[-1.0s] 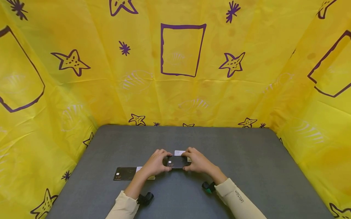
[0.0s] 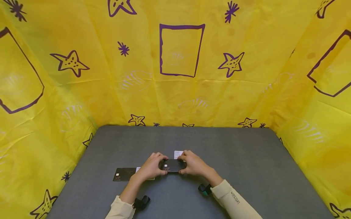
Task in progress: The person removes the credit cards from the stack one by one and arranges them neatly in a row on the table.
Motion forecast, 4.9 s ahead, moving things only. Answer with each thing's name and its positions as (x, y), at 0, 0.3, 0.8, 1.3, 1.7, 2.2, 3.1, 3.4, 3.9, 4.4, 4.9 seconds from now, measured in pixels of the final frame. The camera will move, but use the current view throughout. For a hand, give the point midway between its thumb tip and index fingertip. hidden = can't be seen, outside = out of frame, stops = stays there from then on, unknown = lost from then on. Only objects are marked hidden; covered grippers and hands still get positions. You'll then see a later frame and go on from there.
black credit card: (173, 165) (172, 166) (170, 168) (168, 169) (167, 170) (166, 172) stops
left hand: (165, 168) (164, 169) (162, 170) (160, 172) (159, 173) (157, 175) (156, 175) (157, 175) (163, 166) (170, 157) (173, 157)
right hand: (176, 168) (175, 169) (173, 170) (172, 172) (170, 173) (169, 175) (168, 176) (168, 174) (176, 163) (181, 159) (183, 158)

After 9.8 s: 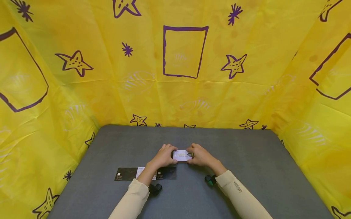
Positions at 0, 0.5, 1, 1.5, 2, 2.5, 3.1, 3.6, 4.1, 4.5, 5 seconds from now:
white patterned credit card: (183, 156) (182, 156) (183, 156) (183, 158) (184, 161) (186, 164) (187, 169) (187, 172) stops
left hand: (176, 157) (175, 157) (175, 158) (175, 161) (176, 163) (178, 166) (179, 171) (178, 174) stops
right hand: (185, 158) (185, 158) (185, 158) (186, 161) (187, 163) (189, 166) (190, 172) (191, 174) stops

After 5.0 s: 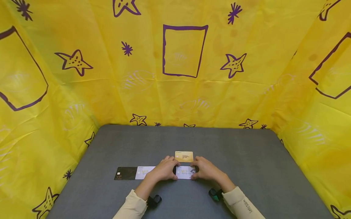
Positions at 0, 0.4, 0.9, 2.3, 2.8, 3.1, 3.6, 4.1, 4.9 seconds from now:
left hand: (177, 174) (174, 167) (175, 161) (176, 159) stops
right hand: (189, 175) (190, 168) (190, 161) (186, 159) stops

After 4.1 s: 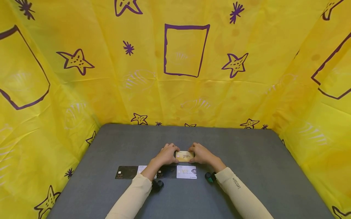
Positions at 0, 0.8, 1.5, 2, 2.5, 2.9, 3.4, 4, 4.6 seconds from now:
gold credit card: (185, 156) (185, 156) (186, 156) (187, 157) (190, 158) (194, 160) (197, 162) (200, 164) (203, 167)
left hand: (177, 158) (177, 157) (178, 158) (180, 160) (184, 160) (187, 162) (190, 164) (192, 166) (196, 169)
right hand: (187, 159) (187, 158) (189, 159) (190, 160) (194, 161) (197, 162) (200, 165) (203, 167) (206, 169)

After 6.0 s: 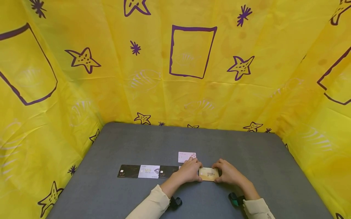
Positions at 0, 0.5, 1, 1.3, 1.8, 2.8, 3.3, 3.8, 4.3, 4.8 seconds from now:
left hand: (201, 177) (200, 176) (198, 172) (194, 167) (189, 162) (181, 158) stops
right hand: (212, 177) (212, 177) (211, 174) (210, 170) (206, 164) (197, 158) (192, 159) (189, 160) stops

